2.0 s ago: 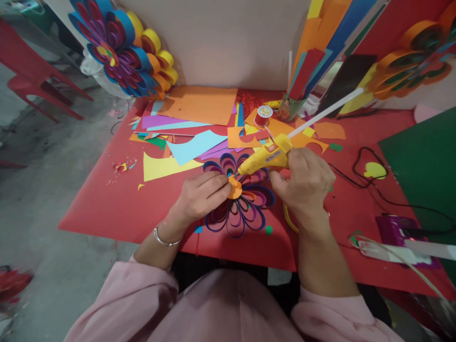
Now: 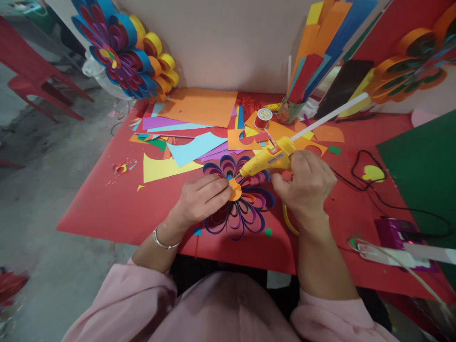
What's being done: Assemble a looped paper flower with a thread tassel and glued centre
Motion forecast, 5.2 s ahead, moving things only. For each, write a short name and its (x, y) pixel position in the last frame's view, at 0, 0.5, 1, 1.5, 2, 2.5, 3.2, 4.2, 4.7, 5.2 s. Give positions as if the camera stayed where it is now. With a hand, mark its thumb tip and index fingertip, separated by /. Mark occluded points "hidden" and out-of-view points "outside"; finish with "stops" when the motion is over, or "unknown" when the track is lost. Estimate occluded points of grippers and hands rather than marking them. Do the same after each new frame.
yellow hot glue gun: (272, 157) (298, 144) (300, 155) (303, 156) (305, 160) stops
small orange paper cutout: (232, 184) (229, 185) (223, 177) (226, 185) stops
left hand: (227, 193)/(231, 194) (223, 185)/(226, 186) (221, 178)/(217, 175) (223, 184)/(225, 181) stops
right hand: (280, 167)/(282, 158) (298, 160)/(306, 151) (298, 163)/(309, 162) (315, 152)/(322, 148) (265, 179)/(257, 176) (259, 198)/(245, 201) unknown

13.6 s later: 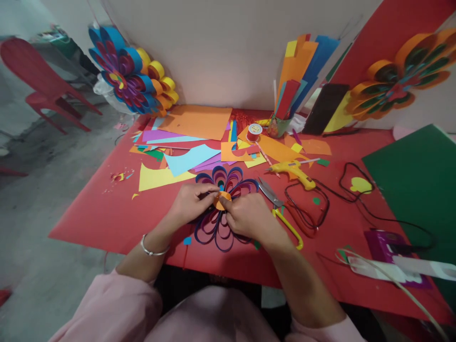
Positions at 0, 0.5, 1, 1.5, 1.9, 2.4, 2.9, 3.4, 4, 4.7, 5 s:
purple looped paper flower with tassel: (222, 202) (222, 203) (224, 201) (223, 202) (223, 202) (223, 202) (223, 202) (223, 205) (224, 205) (213, 201) (211, 199)
small orange paper cutout: (222, 195) (222, 195) (224, 194) (223, 195) (224, 195) (223, 194) (223, 194) (221, 198) (224, 199) (213, 194) (212, 192)
left hand: (216, 192)/(221, 192) (216, 194)/(222, 192) (217, 193)/(222, 192) (216, 193)/(222, 192) (217, 193)/(222, 192) (217, 192)/(222, 193) (213, 194)/(222, 191) (210, 195)/(222, 193) (226, 247)/(222, 235) (196, 231)/(199, 223) (181, 238)/(176, 231)
right hand: (229, 210)/(222, 198) (230, 210)/(222, 198) (230, 210)/(221, 197) (230, 209)/(221, 197) (229, 210)/(221, 198) (230, 210)/(221, 198) (230, 210)/(222, 197) (233, 206)/(223, 194) (257, 186)/(253, 178) (258, 192)/(254, 192) (249, 194)/(252, 194)

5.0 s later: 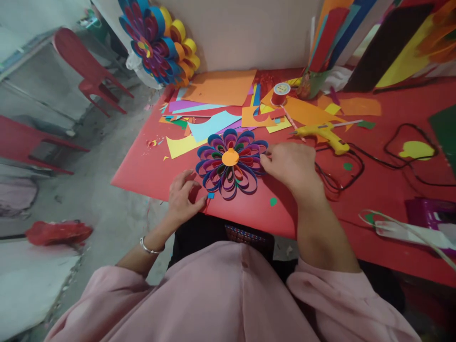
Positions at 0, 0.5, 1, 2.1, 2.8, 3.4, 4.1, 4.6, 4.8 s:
purple looped paper flower with tassel: (230, 161) (230, 162) (228, 169) (226, 171) (233, 172) (236, 171) stops
small orange paper cutout: (231, 154) (230, 154) (231, 164) (230, 165) (237, 167) stops
left hand: (203, 193)/(199, 187) (206, 192)/(204, 191) (193, 160)/(194, 159) (197, 148)/(200, 149) (209, 178)/(204, 163) (210, 174)/(209, 161) (211, 175)/(212, 164) (212, 175)/(210, 169) (213, 176)/(211, 171)
right hand: (268, 155)/(271, 157) (268, 159)/(269, 164) (263, 178)/(268, 185) (253, 147)/(273, 163) (271, 200)/(273, 194) (271, 199)/(278, 204) (287, 185)/(285, 175) (309, 195)/(306, 186) (310, 187)/(310, 174)

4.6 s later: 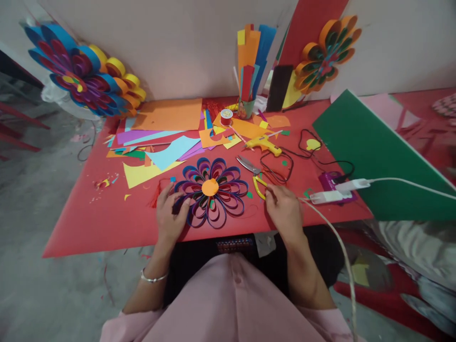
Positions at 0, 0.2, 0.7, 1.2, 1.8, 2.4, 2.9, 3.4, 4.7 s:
yellow-handled scissors: (258, 175) (258, 174) (258, 175) (257, 177) (255, 179) (270, 193) (284, 196) (283, 195) (255, 200)
orange paper with circular notch: (209, 140) (209, 140) (209, 140) (210, 141) (203, 134) (236, 140) (260, 171) (244, 175) (239, 178)
left hand: (188, 199)/(185, 194) (190, 200)/(186, 195) (173, 161)/(174, 161) (205, 141)/(204, 131) (195, 129)/(190, 136) (235, 157)/(224, 163) (254, 181)/(247, 187) (236, 186)/(233, 187) (226, 172)/(224, 167)
right hand: (270, 192)/(266, 185) (268, 186)/(265, 176) (265, 185)/(267, 169) (267, 186)/(267, 170) (259, 183)/(262, 172) (265, 203)/(261, 188) (279, 205)/(270, 188) (275, 207)/(268, 192) (256, 209)/(245, 200)

